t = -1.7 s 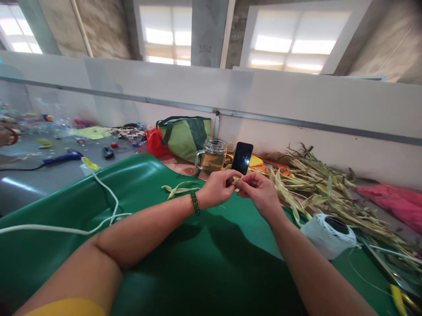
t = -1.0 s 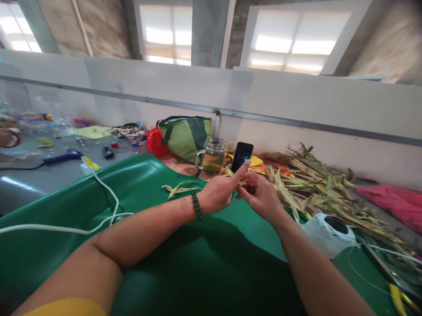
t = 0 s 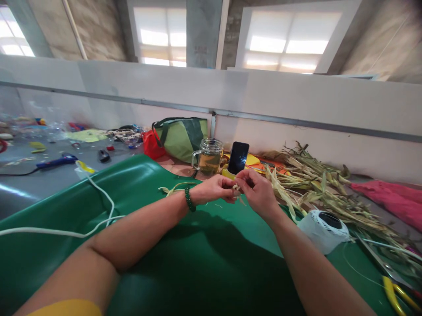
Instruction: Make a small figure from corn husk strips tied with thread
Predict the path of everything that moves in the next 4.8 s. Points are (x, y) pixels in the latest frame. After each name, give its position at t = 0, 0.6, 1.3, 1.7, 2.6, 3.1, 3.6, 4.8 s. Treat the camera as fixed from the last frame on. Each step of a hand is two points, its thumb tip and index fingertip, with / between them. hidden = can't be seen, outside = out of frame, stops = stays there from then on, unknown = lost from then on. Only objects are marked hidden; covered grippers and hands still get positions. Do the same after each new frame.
small pale corn husk figure: (236, 188) (236, 185) (235, 186) (232, 179) (234, 176) (235, 183) (234, 187) (235, 178)
left hand: (243, 196)/(240, 195) (243, 194)/(239, 196) (243, 182)/(236, 190) (238, 180)/(230, 186) (240, 179)/(233, 185) (242, 188)/(233, 192) (240, 184)/(232, 186) (239, 172)/(236, 180)
right hand: (236, 179)/(237, 181) (239, 182)/(243, 189) (237, 186)/(239, 190) (246, 181)/(252, 188) (234, 183)/(239, 191) (240, 178)/(248, 192) (236, 185)/(232, 186) (239, 178)/(243, 187)

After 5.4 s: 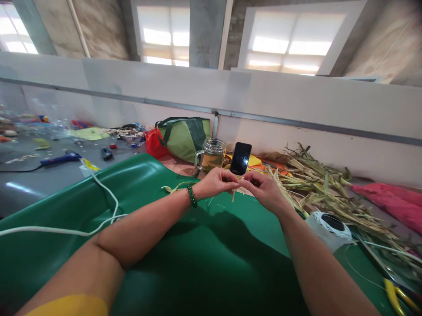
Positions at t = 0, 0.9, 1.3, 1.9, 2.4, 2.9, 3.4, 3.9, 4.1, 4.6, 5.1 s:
small pale corn husk figure: (237, 183) (242, 178) (241, 175) (241, 179) (239, 188) (238, 177) (238, 181) (234, 183) (236, 181) (243, 176) (239, 182)
left hand: (242, 187)/(240, 187) (239, 170)/(235, 164) (239, 168)/(240, 176) (245, 185)/(239, 191) (237, 195)/(239, 200) (240, 170)/(242, 180) (246, 182)/(244, 182) (241, 189)/(233, 193) (237, 194)/(231, 200) (241, 188)/(243, 177) (243, 185)/(240, 184)
right hand: (240, 181)/(242, 186) (242, 180)/(243, 182) (242, 177)/(243, 180) (242, 178)/(248, 189) (237, 187)/(243, 197) (243, 178)/(248, 189) (240, 178)/(241, 187) (236, 185)/(242, 185) (234, 187)/(243, 200) (251, 169)/(251, 186) (243, 175)/(248, 188)

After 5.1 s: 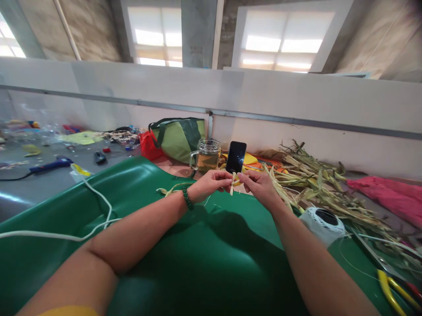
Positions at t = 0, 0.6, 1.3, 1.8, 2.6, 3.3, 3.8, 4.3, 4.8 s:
small pale corn husk figure: (233, 182) (230, 190) (233, 188) (237, 195) (232, 181) (230, 185) (231, 181) (229, 179) (237, 183)
left hand: (237, 184)/(235, 184) (233, 191)/(238, 194) (233, 194)/(232, 198) (236, 195)/(235, 200) (236, 182)/(235, 190) (237, 187)/(232, 193) (230, 168)/(234, 177) (235, 180)/(230, 186) (236, 191)/(232, 199)
right hand: (237, 174)/(243, 187) (234, 183)/(240, 193) (236, 178)/(236, 191) (231, 185)/(241, 197) (239, 170)/(238, 183) (230, 186)/(235, 191) (234, 185)/(238, 189) (233, 180)/(236, 186) (239, 173)/(244, 186)

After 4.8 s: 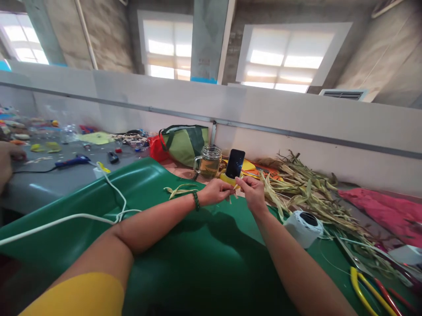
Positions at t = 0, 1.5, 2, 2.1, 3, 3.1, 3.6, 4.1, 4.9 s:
small pale corn husk figure: (235, 186) (230, 182) (226, 183) (228, 184) (229, 193) (229, 190) (236, 183) (233, 183) (232, 202)
left hand: (234, 193)/(230, 200) (234, 185)/(227, 189) (229, 177)/(229, 184) (228, 173)/(231, 184) (229, 196)/(230, 202) (226, 195)/(226, 201) (234, 188)/(235, 176) (232, 182)/(234, 185) (232, 202)/(227, 204)
right hand: (237, 178)/(241, 189) (225, 189)/(232, 198) (224, 188)/(232, 199) (224, 189)/(231, 199) (229, 187)/(237, 199) (229, 188)/(235, 198) (239, 175)/(241, 188) (234, 177)/(233, 189) (228, 188)/(235, 200)

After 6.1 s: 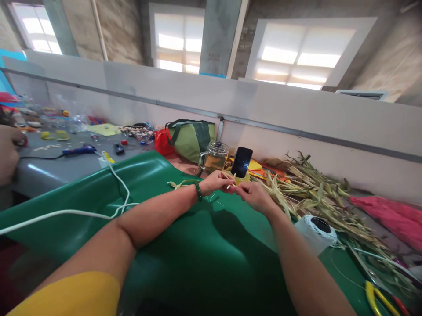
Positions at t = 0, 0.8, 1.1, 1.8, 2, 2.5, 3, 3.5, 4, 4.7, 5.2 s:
small pale corn husk figure: (233, 183) (236, 181) (239, 184) (242, 184) (237, 185) (232, 199) (232, 211) (232, 211) (230, 207) (230, 194) (237, 188)
left hand: (240, 183)/(235, 185) (241, 187)/(238, 190) (244, 193)/(239, 198) (240, 188)/(242, 196) (241, 188)/(241, 194) (228, 176)/(223, 184) (219, 169)/(215, 178) (222, 179)/(213, 185) (230, 213)/(227, 211) (235, 198)/(234, 195) (241, 198)/(238, 196)
right hand: (232, 187)/(241, 199) (236, 190)/(239, 175) (235, 188)/(235, 172) (246, 181)/(244, 180) (240, 184)/(240, 183) (236, 194)/(236, 192) (266, 168)/(264, 186) (241, 181)/(250, 198) (229, 209)/(235, 211) (231, 194)/(234, 192) (238, 192)/(239, 193)

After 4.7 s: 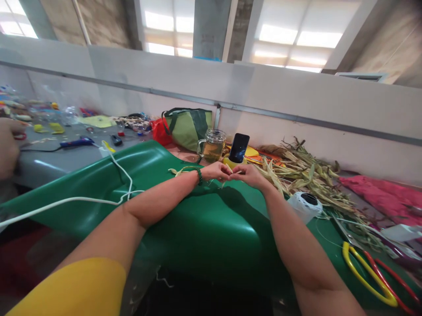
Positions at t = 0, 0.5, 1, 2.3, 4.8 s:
small pale corn husk figure: (228, 178) (234, 172) (235, 173) (231, 186) (229, 193)
left hand: (232, 180)/(231, 178) (238, 180)/(235, 179) (237, 181)/(236, 180) (227, 158)/(225, 169) (242, 181)/(237, 186)
right hand: (229, 177)/(231, 176) (235, 174)/(236, 176) (237, 170)/(237, 173) (229, 182)/(235, 186) unknown

